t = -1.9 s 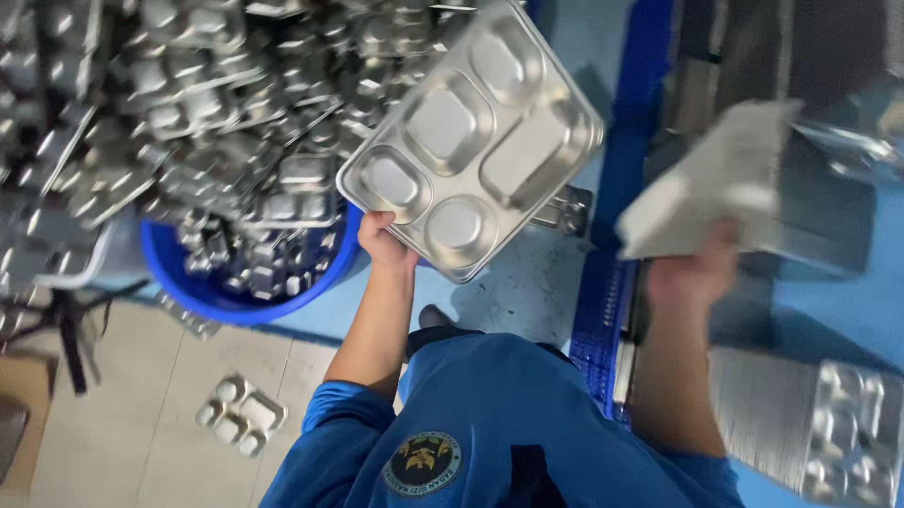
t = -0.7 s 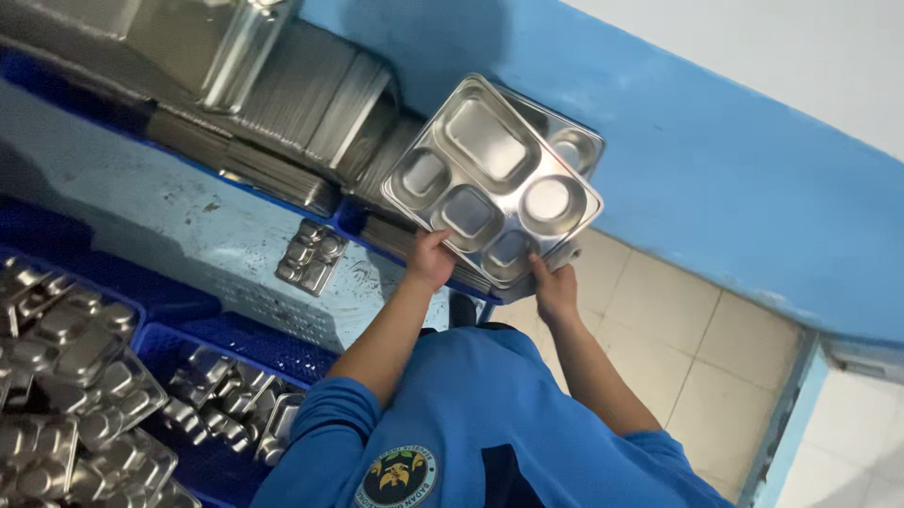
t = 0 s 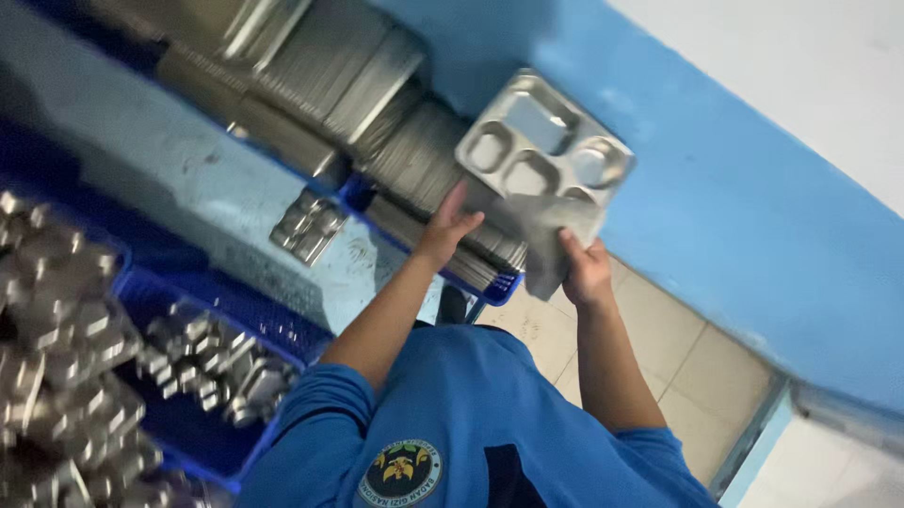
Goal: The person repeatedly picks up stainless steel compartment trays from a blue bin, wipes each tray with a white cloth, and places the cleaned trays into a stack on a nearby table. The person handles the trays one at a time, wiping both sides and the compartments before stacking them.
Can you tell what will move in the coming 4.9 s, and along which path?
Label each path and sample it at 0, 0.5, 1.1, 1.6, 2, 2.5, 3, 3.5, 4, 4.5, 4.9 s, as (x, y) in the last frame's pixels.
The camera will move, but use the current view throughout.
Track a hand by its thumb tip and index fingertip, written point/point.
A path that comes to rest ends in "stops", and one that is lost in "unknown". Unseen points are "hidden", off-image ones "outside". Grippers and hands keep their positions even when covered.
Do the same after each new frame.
white cloth: (551, 237) (297, 304) (191, 464) (147, 450) (159, 449) (132, 441) (103, 432) outside (80, 375) (97, 391) (86, 355)
steel compartment tray: hidden hidden hidden outside (34, 502) outside outside outside outside outside outside
left hand: (476, 214)/(462, 184) (313, 334)/(298, 321) outside/(183, 504) (135, 498)/(140, 490) (89, 506)/outside outside/(93, 502) outside outside/(54, 507) outside outside outside
right hand: (569, 232)/(561, 231) (340, 266)/(335, 252) (182, 448)/(181, 461) (139, 443)/(145, 445) (156, 435)/(163, 438) (151, 455)/(156, 447) (92, 437)/(102, 431) outside (2, 332)/outside (25, 341)/(10, 357) (29, 339)/(69, 338)

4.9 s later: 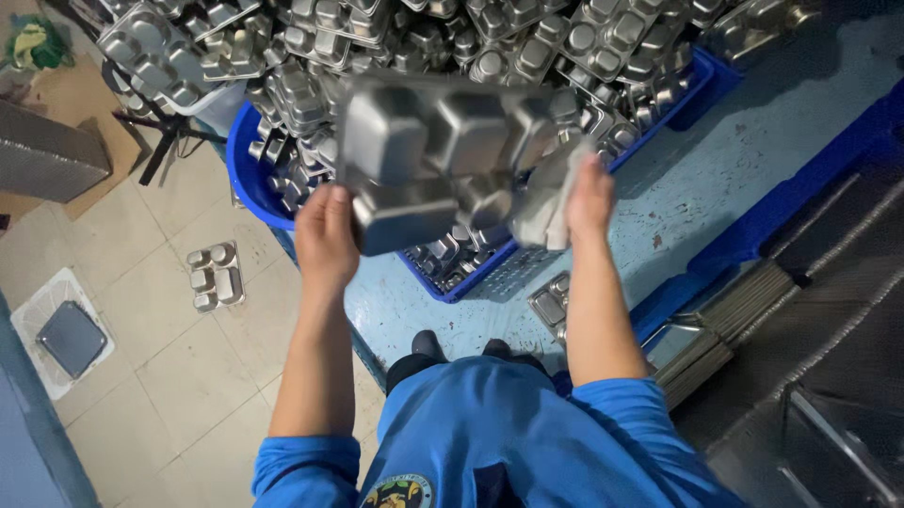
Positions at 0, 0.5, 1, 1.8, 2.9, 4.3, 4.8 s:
white cloth: (551, 198) (525, 137) (511, 255) (570, 245) (433, 179) (400, 197) (439, 212)
steel compartment tray: (445, 162) (461, 187) (471, 161) (483, 178) (388, 183) (377, 199) (338, 148)
left hand: (343, 188)/(362, 204) (427, 227)/(439, 245) (459, 257)/(456, 257) (402, 262)/(437, 235) (371, 276)/(385, 216) (381, 282)/(381, 210) (353, 257)/(351, 189)
right hand: (583, 160)/(569, 179) (487, 216)/(500, 156) (564, 200)/(512, 187) (542, 259)/(537, 234) (413, 234)/(422, 205) (364, 235)/(378, 191) (402, 267)/(414, 231)

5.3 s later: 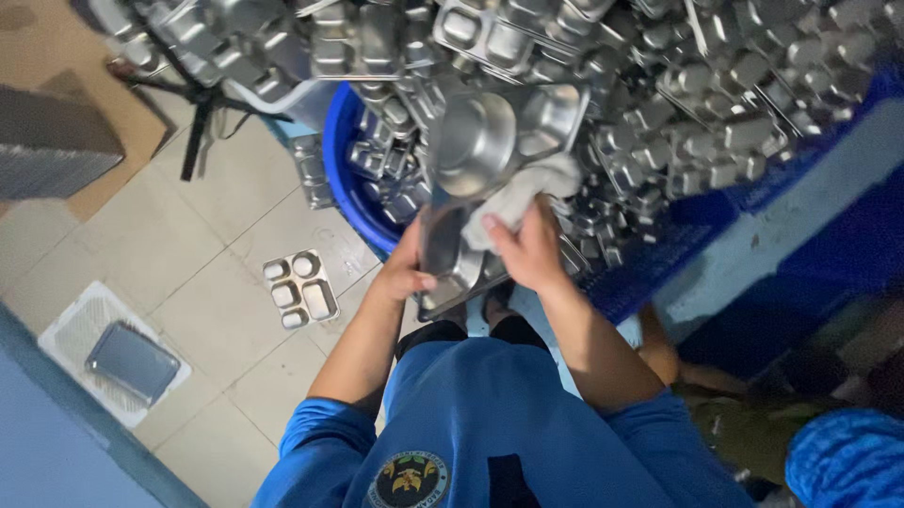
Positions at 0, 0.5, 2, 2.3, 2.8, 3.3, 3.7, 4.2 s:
white cloth: (523, 198) (662, 262) outside outside outside outside outside outside
steel compartment tray: (497, 183) (545, 148) outside outside stops
steel compartment tray: outside outside outside outside outside outside outside (761, 440)
left hand: (435, 287)/(448, 196) (459, 224)/(489, 194) outside outside outside outside outside (773, 453)/(780, 460)
right hand: (494, 219)/(507, 194) (678, 273)/(670, 253) outside outside outside outside outside outside

